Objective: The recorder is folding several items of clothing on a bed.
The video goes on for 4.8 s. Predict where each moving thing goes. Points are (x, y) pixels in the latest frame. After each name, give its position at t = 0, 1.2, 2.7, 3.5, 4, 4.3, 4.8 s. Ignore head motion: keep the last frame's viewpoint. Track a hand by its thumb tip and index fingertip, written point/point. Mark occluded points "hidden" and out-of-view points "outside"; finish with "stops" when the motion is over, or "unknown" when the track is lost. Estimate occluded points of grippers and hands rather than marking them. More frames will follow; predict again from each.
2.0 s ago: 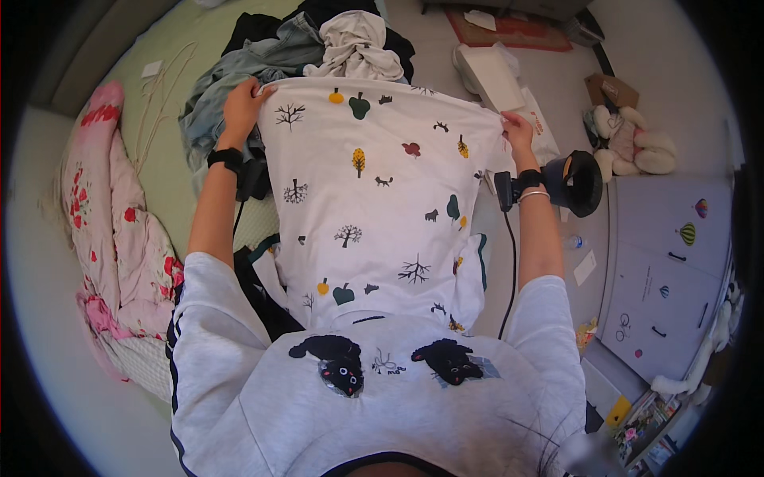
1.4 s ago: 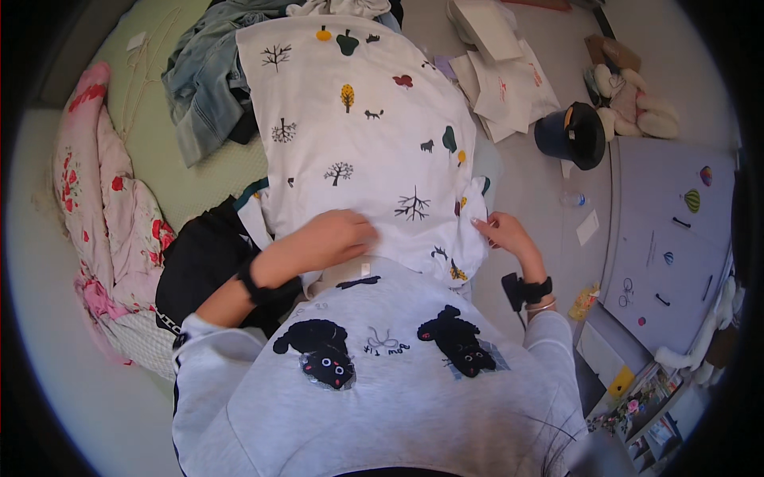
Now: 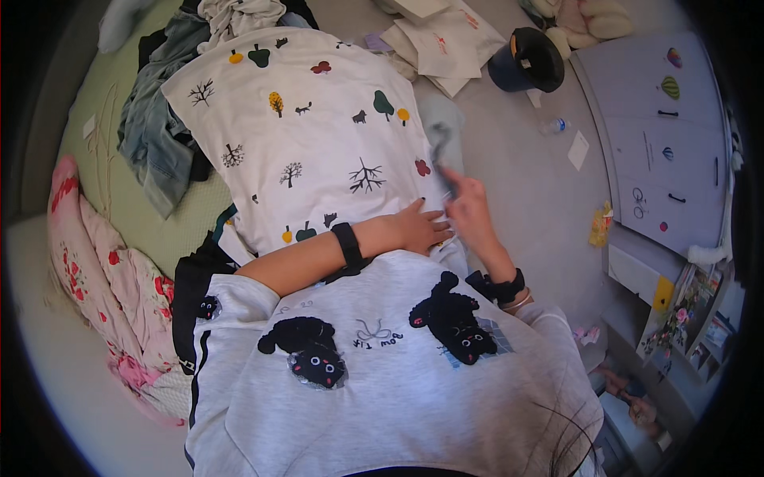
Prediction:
white tree-print T-shirt: (316, 143) (294, 143) (299, 135) (300, 137) (299, 143) (310, 144) (304, 148)
left hand: (427, 251)/(451, 236) (238, 244)/(228, 249) (283, 260)/(254, 242) (259, 281)/(260, 273) (257, 268)/(263, 271) (263, 268)/(241, 265) (235, 261)/(239, 249)
right hand: (456, 199)/(451, 178) (390, 189)/(387, 191) (267, 212)/(260, 198) (260, 221)/(248, 206) (342, 135)/(336, 121) (465, 198)/(468, 197) (456, 213)/(454, 208)

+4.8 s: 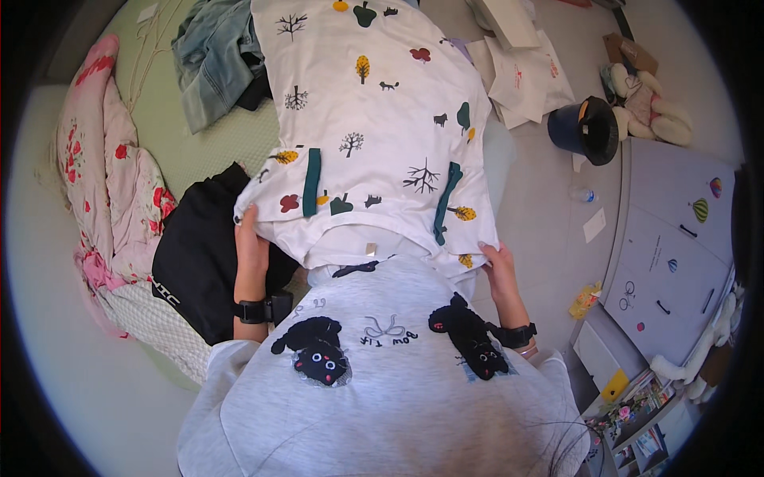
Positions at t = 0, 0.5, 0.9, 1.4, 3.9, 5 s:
white tree-print T-shirt: (370, 122) (394, 123) (399, 100) (406, 100) outside (383, 121)
left hand: (254, 205)/(260, 193) (329, 162)/(337, 144) (415, 148)/(421, 97) (411, 149)/(446, 92) unknown
right hand: (482, 242)/(481, 236) (467, 199)/(481, 183) (427, 154)/(441, 126) (451, 143)/(446, 109) unknown

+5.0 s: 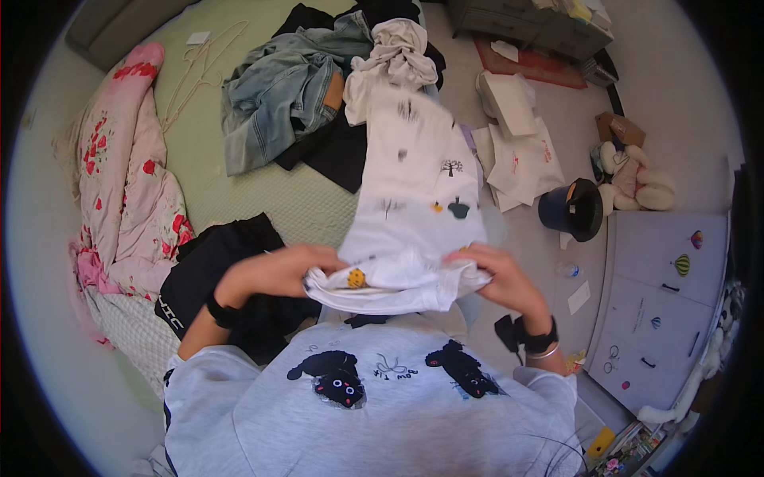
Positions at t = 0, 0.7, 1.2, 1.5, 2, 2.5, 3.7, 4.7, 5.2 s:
white tree-print T-shirt: (412, 203) (418, 201) (417, 185) (421, 195) (416, 200) (413, 203) (410, 199) (419, 237) (411, 239)
left hand: (324, 295)/(347, 275) (359, 223)/(364, 203) (361, 222)/(371, 223) (375, 228)/(377, 220) (371, 245)/(371, 226) (364, 256)/(366, 241) (365, 135)/(364, 134) (374, 250)/(383, 224) (356, 217)/(359, 210)
right hand: (466, 282)/(451, 258) (482, 245)/(488, 219) (467, 243)/(478, 214) (476, 235)/(489, 204) (471, 241)/(479, 214) (471, 255)/(475, 233) (449, 132)/(450, 130) (485, 248)/(477, 233) (462, 235)/(465, 215)

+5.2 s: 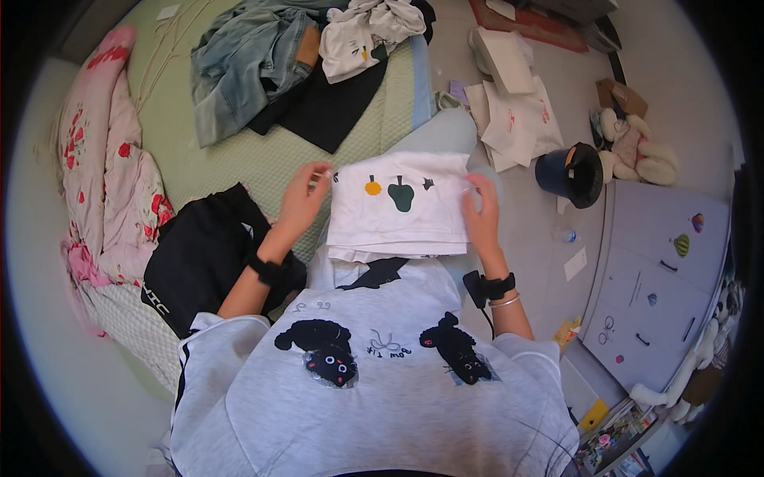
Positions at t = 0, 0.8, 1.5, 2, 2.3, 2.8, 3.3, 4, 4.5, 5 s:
white tree-print T-shirt: (399, 205) (402, 195) (175, 255) (182, 292) (184, 283) stops
white tree-print shorts with green trim: (368, 36) (368, 36) (368, 36) (368, 36) (368, 36) (368, 36) (372, 19) (345, 174) (388, 179) (425, 172)
left hand: (337, 182)/(341, 174) (351, 177)/(357, 183) (141, 307)/(128, 287) (176, 325)/(156, 315) (201, 275)/(179, 262) (174, 285)/(164, 275) (357, 168)/(362, 161) (330, 170)/(343, 162) (307, 131)/(320, 121) (298, 133)/(291, 118)
right hand: (456, 200)/(458, 179) (473, 183)/(474, 178) (242, 241)/(232, 221) (213, 276)/(189, 232) (220, 301)/(190, 278) (236, 243)/(223, 222) (364, 71)/(355, 60) (416, 149)/(425, 128) (493, 177)/(467, 160) (512, 190)/(470, 161)

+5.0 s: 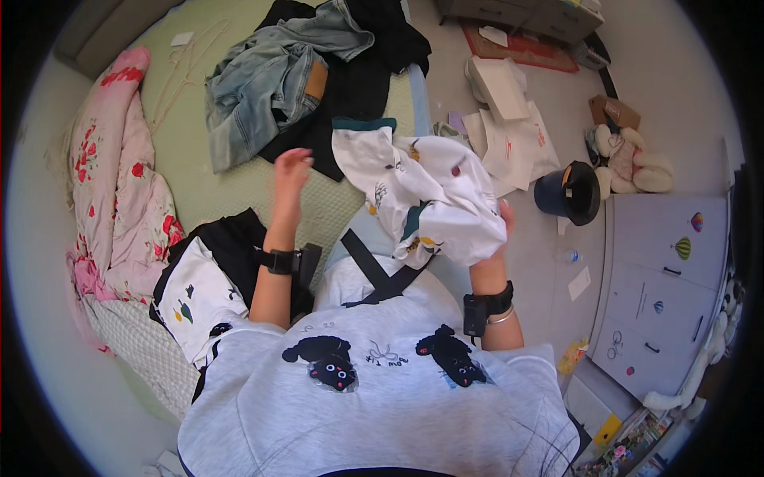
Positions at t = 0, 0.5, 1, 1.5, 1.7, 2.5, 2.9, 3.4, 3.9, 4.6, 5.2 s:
white tree-print shorts with green trim: (424, 193) (442, 194) (413, 196) (416, 202) (394, 167) (380, 158) (412, 150) (442, 69) (425, 86) (402, 166) (401, 173)
left hand: (306, 162)/(299, 148) (359, 193)/(360, 190) (311, 172)/(310, 152) (377, 194)/(370, 190) (293, 122)/(291, 125) (422, 157)/(410, 139) (374, 103)/(369, 96) (240, 14)/outside (307, 11)/(326, 12) (341, 240)/(341, 228) (330, 252)/(336, 240)
right hand: (506, 206)/(465, 182) (539, 213)/(517, 185) (483, 213)/(480, 186) (483, 229)/(479, 205) (488, 221)/(493, 194) (462, 167)/(483, 153) (515, 151)/(505, 129) (624, 91)/(601, 56) (585, 40)/(573, 21) (497, 246)/(488, 230) (468, 254)/(477, 244)

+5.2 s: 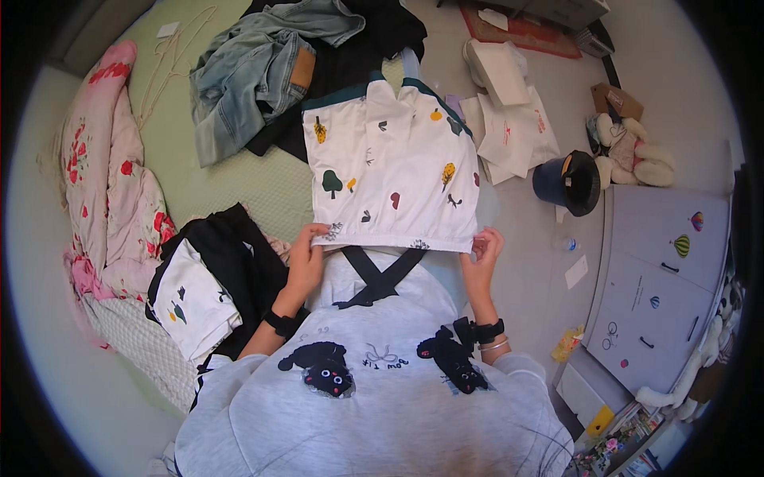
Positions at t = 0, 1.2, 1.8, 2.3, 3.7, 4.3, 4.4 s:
white tree-print shorts with green trim: (392, 167) (417, 179) (418, 167) (452, 107) (443, 108) (418, 197) (412, 212)
left hand: (321, 247)/(327, 234) (261, 192)/(262, 180) (317, 64)/(310, 55) (437, 174)/(422, 71) (388, 11)/outside (356, 251)/(370, 239) (349, 264)/(360, 251)
right hand: (463, 247)/(472, 237) (585, 184)/(595, 177) (565, 110)/(553, 97) (453, 153)/(509, 102) (520, 98)/(520, 78) (458, 261)/(449, 249) (451, 273)/(441, 262)

